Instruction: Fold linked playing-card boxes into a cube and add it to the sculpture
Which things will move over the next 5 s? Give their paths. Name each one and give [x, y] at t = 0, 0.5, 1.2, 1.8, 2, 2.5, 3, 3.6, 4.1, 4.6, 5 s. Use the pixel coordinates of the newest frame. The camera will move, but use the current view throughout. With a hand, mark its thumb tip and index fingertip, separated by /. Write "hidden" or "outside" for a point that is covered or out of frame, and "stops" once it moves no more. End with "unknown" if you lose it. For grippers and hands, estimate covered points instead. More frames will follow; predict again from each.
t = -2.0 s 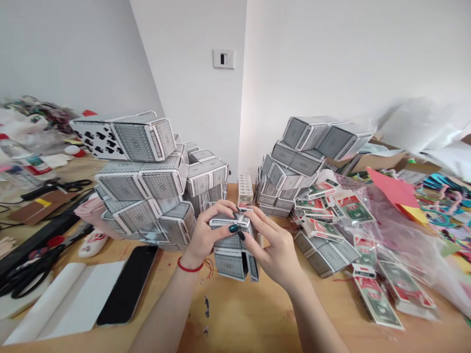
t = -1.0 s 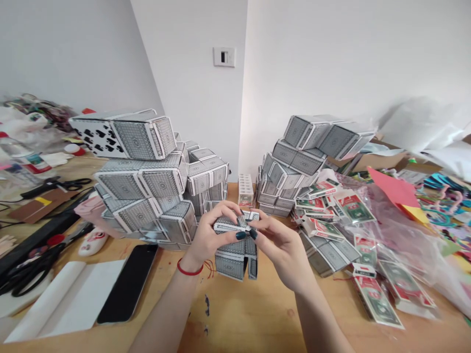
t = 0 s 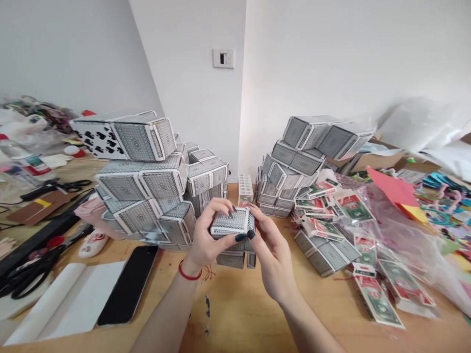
linked playing-card boxes: [233, 239] [236, 241] [238, 248] [237, 250] [238, 250] [238, 248] [235, 247] [235, 248] [239, 249] [239, 247] [237, 245]
left hand: [242, 235]/[229, 220] [243, 233]/[233, 218] [242, 227]/[234, 214] [241, 228]/[236, 214] [242, 228]/[236, 214] [242, 231]/[236, 214] [239, 231]/[234, 214] [240, 232]/[236, 216] [240, 229]/[236, 218] [236, 215]/[232, 211] [235, 216]/[231, 212]
right hand: [252, 232]/[248, 209] [253, 231]/[244, 210] [254, 231]/[245, 220] [253, 230]/[247, 223] [253, 231]/[247, 225] [255, 233]/[249, 233] [253, 235]/[246, 225] [253, 235]/[246, 232] [253, 234]/[246, 226] [249, 225]/[242, 207] [247, 228]/[244, 205]

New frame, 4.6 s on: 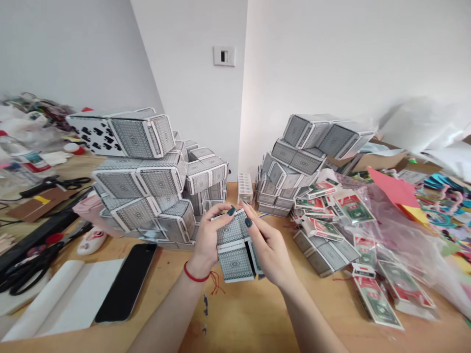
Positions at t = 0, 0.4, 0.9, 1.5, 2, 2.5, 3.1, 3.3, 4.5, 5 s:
linked playing-card boxes: [237, 246] [235, 244] [231, 240] [231, 225] [233, 218] [232, 215] [235, 239] stops
left hand: [235, 214]/[230, 210] [233, 214]/[229, 211] [235, 237]/[234, 213] [239, 234]/[236, 219] [246, 257]/[262, 262] unknown
right hand: [248, 224]/[241, 205] [246, 227]/[243, 204] [247, 241]/[248, 211] [250, 233]/[253, 209] [259, 218]/[247, 209] [251, 229]/[251, 203] [254, 233]/[254, 202] [258, 229]/[259, 203] [251, 241]/[251, 207] [254, 238]/[254, 203]

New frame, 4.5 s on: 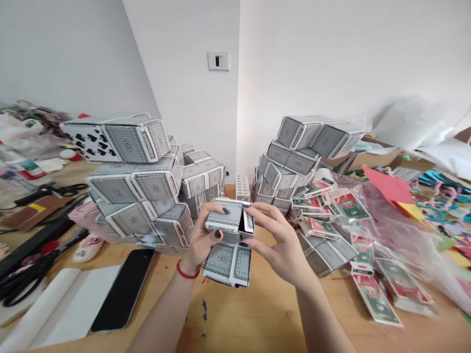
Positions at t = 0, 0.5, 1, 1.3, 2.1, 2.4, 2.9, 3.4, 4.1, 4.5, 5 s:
right hand: [247, 242]/[246, 209] [250, 239]/[249, 205] [250, 241]/[260, 207] [249, 243]/[259, 208] [249, 243]/[258, 208] [248, 243]/[258, 209] [248, 243]/[257, 208] [249, 242]/[258, 208] [251, 242]/[259, 207] [249, 246]/[257, 208] [249, 242]/[256, 208]

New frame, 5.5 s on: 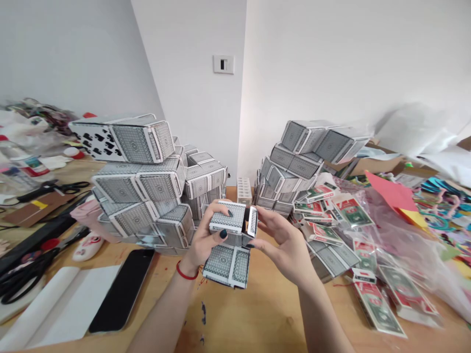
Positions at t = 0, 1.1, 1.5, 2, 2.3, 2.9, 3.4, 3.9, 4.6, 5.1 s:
right hand: [251, 244]/[255, 210] [256, 250]/[263, 214] [256, 252]/[263, 214] [253, 249]/[259, 214] [253, 249]/[258, 216] [252, 245]/[257, 213] [252, 244]/[257, 216] [247, 241]/[252, 211] [251, 240]/[248, 221] [251, 235]/[246, 221]

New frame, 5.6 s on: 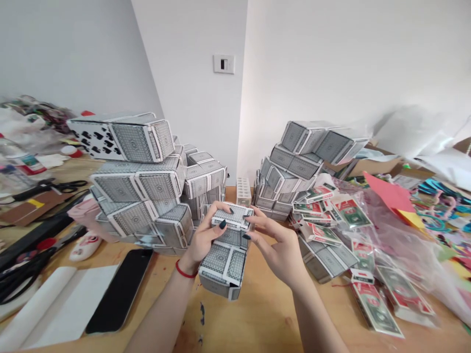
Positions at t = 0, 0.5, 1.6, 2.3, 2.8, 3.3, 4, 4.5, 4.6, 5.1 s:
linked playing-card boxes: [227, 249] [227, 250] [227, 251] [228, 246] [227, 231] [229, 220] [235, 215] stops
left hand: [228, 223]/[228, 214] [230, 225]/[230, 216] [229, 224]/[229, 216] [230, 215]/[228, 208] [222, 216]/[217, 205] [230, 220]/[213, 189] [240, 219]/[241, 203] [244, 229]/[243, 212] stops
right hand: [249, 235]/[245, 221] [248, 236]/[248, 216] [247, 234]/[245, 216] [249, 225]/[249, 211] [241, 235]/[240, 209] [246, 232]/[249, 201] [253, 228]/[258, 196] [255, 223]/[264, 193] stops

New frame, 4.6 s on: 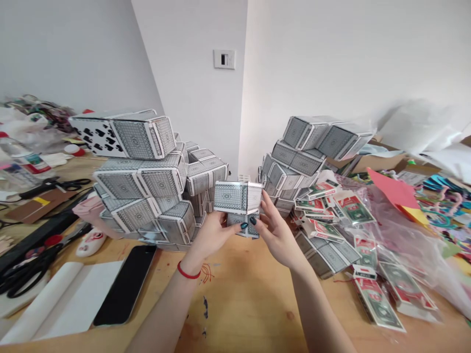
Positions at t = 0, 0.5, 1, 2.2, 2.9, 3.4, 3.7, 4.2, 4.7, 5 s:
left hand: [248, 225]/[247, 207] [248, 227]/[247, 209] [248, 226]/[244, 206] [252, 228]/[241, 204] [247, 223]/[236, 201] [248, 222]/[237, 203] [249, 221]/[237, 204] [248, 221]/[237, 199] [249, 223]/[238, 203] [253, 225]/[238, 199]
right hand: [255, 221]/[264, 190] [257, 222]/[264, 191] [257, 219]/[264, 191] [249, 221]/[261, 192] [256, 217]/[261, 193] [257, 216]/[261, 196] [260, 215]/[261, 196] [260, 215]/[261, 197] [262, 212]/[263, 197] [264, 212]/[264, 197]

